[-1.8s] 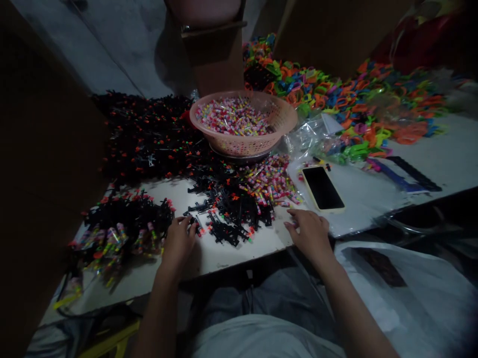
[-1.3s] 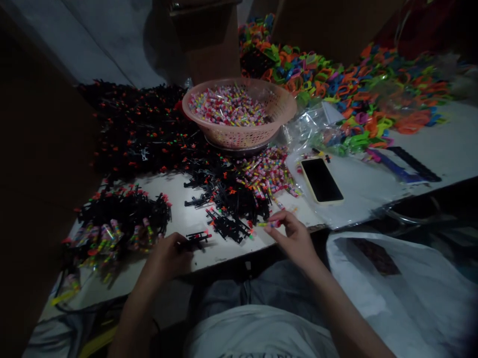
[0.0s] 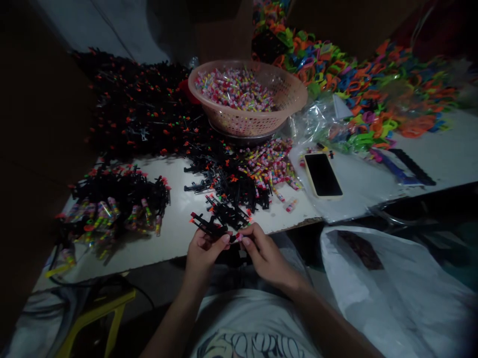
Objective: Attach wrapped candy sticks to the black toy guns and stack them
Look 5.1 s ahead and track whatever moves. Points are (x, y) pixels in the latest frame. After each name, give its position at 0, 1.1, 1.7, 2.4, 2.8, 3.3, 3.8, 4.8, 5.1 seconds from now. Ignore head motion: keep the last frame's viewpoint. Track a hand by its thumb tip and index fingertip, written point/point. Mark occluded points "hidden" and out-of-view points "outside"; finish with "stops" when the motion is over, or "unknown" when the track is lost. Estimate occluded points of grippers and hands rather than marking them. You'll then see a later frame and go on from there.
pair of black toy guns: (211, 229) (210, 232) (203, 223) hidden hidden hidden hidden hidden hidden
pair of black toy guns: (196, 187) (196, 187) (196, 187) (197, 185) (198, 203) (207, 223) (209, 228) (133, 210) hidden
wrapped candy sticks: hidden hidden hidden (281, 207) (257, 226) (238, 231) (243, 235) hidden hidden
left hand: (229, 236)/(220, 229) (229, 237)/(218, 230) (217, 225)/(209, 218) (193, 194)/(191, 180) (188, 208)/(192, 200) (227, 232)/(220, 221) (230, 236)/(221, 226) (149, 203)/(142, 201) (127, 195)/(105, 178)
right hand: (244, 239)/(240, 240) (240, 243)/(238, 247) (230, 238)/(234, 231) (279, 208)/(280, 204) (250, 229)/(249, 224) (240, 239)/(230, 217) (247, 239)/(246, 237) (282, 190)/(286, 177) (271, 177)/(275, 169)

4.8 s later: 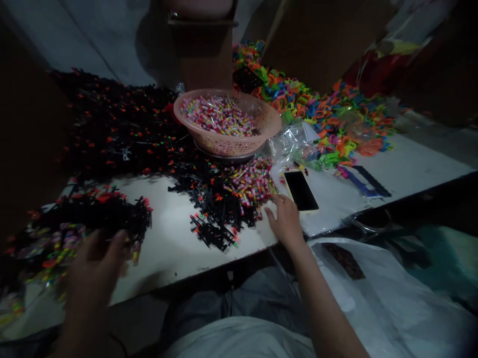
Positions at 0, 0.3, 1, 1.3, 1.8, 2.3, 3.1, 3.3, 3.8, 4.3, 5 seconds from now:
pair of black toy guns: hidden hidden (203, 241) (214, 259) (201, 257) (195, 262) (193, 263) (195, 263) (187, 252) (46, 224) hidden
wrapped candy sticks: hidden hidden (263, 218) (238, 253) (230, 263) (229, 260) (223, 267) (224, 264) (220, 264) hidden hidden
left hand: (127, 231)/(119, 229) (102, 223)/(78, 205) (200, 248)/(197, 241) (207, 257)/(199, 256) (221, 264)/(221, 259) (223, 268)/(217, 261) (219, 271)/(214, 261) (213, 261)/(221, 257) (198, 252)/(202, 244) (66, 223)/(37, 214) (189, 255)/(178, 229)
right hand: (265, 208)/(269, 196) (255, 196)/(258, 187) (259, 218)/(258, 215) (229, 259)/(229, 246) (223, 275)/(220, 259) (233, 266)/(230, 260) (226, 274)/(222, 271) (222, 272)/(225, 270) (212, 267)/(217, 259) (259, 236)/(259, 231) (227, 266)/(223, 262)

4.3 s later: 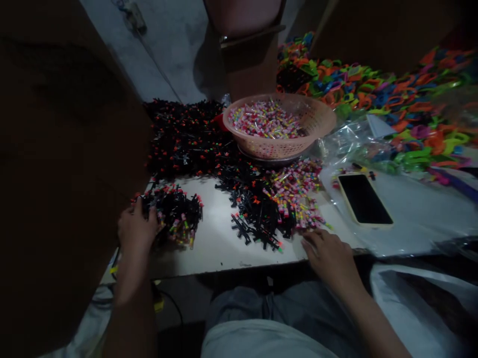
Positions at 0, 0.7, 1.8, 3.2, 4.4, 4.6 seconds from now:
pair of black toy guns: hidden (229, 237) (237, 243) (220, 228) hidden hidden
wrapped candy sticks: hidden (270, 261) (263, 258) (241, 249) hidden hidden
pair of black toy guns: hidden hidden (266, 238) (266, 238) (245, 236) (241, 239)
wrapped candy sticks: hidden hidden hidden hidden (280, 253) (269, 253)
left hand: (154, 207)/(140, 199) (233, 247)/(224, 222) (254, 252)/(243, 242) (235, 238)/(227, 232) (255, 248)/(250, 243) (259, 252)/(250, 243)
right hand: (305, 242)/(305, 236) (270, 264)/(266, 259) (268, 264)/(264, 260) (276, 251)/(276, 237) (279, 255)/(275, 250) (274, 258)/(265, 249)

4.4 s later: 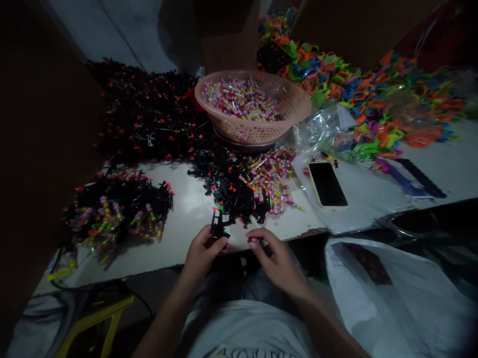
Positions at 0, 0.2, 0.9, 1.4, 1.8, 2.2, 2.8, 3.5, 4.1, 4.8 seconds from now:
pair of black toy guns: (219, 226) (214, 230) (210, 238) (214, 239) (114, 207) hidden hidden hidden hidden hidden
wrapped candy sticks: (253, 241) (242, 242) (240, 248) (241, 249) hidden hidden hidden hidden hidden hidden
pair of black toy guns: hidden hidden hidden hidden hidden hidden (219, 206) (222, 229) (217, 238) (218, 240)
wrapped candy sticks: hidden hidden hidden hidden hidden (290, 211) (278, 223) (251, 244) stops
left hand: (229, 237)/(225, 232) (232, 242)/(224, 233) (235, 244)/(233, 239) (234, 242)/(239, 238) (140, 201)/(130, 202) (175, 197)/(169, 188) (223, 215)/(220, 206) (238, 236)/(232, 227) (239, 246)/(226, 235) (242, 247)/(228, 237)
right hand: (253, 242)/(248, 238) (247, 247)/(239, 238) (242, 253)/(239, 249) (238, 252)/(239, 254) (272, 218)/(278, 205) (292, 215)/(291, 207) (276, 226)/(272, 218) (252, 246)/(253, 240) (254, 250)/(254, 248) (254, 249)/(254, 250)

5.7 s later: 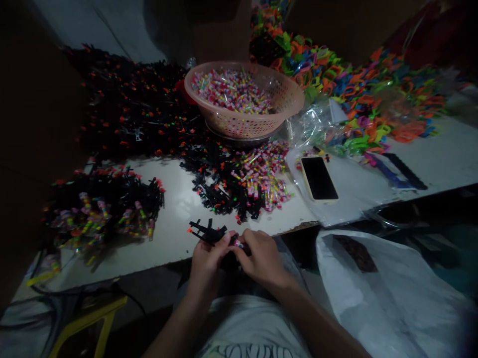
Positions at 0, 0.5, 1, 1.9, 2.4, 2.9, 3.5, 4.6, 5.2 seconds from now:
pair of black toy guns: (208, 233) (80, 195) hidden hidden hidden hidden hidden hidden hidden
pair of black toy guns: hidden hidden (215, 196) (209, 226) (207, 230) (206, 229) (203, 231) (169, 197) hidden
wrapped candy sticks: hidden (268, 206) (259, 219) (239, 238) (238, 240) (234, 240) (237, 239) (173, 230) hidden
left hand: (230, 233)/(228, 231) (98, 192)/(80, 189) (200, 203)/(217, 187) (229, 234)/(220, 226) (228, 241)/(218, 229) (224, 237)/(222, 232) (226, 238)/(218, 231) (178, 211)/(172, 207) (183, 203)/(180, 190)
right hand: (233, 246)/(236, 243) (275, 215)/(265, 209) (263, 223)/(258, 219) (245, 241)/(240, 239) (244, 241)/(241, 246) (239, 244)/(234, 244) (245, 244)/(240, 238) (255, 224)/(254, 218) (264, 216)/(261, 212)

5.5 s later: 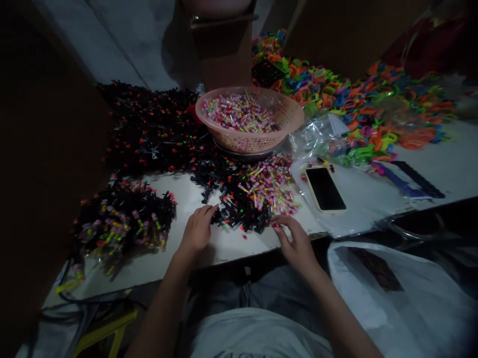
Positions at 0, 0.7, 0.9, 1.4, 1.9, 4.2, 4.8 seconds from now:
pair of black toy guns: (219, 215) (218, 230) (217, 235) (216, 244) (213, 258) hidden hidden
wrapped candy sticks: (276, 224) (243, 249) (246, 251) (249, 250) (249, 257) hidden hidden
black toy gun: hidden hidden (217, 219) (217, 219) (217, 219) (217, 219) (215, 238)
wrapped candy sticks: hidden hidden hidden hidden hidden (287, 213) (272, 224)
left hand: (207, 222)/(218, 207) (232, 247)/(226, 236) (237, 247)/(231, 240) (243, 254)/(237, 245) (242, 264)/(228, 255) (188, 213)/(190, 201) (209, 243)/(207, 237)
right hand: (277, 228)/(273, 226) (246, 252)/(242, 248) (246, 254)/(247, 249) (253, 255)/(253, 254) (250, 261)/(253, 269) (293, 225)/(286, 214) (273, 231)/(269, 226)

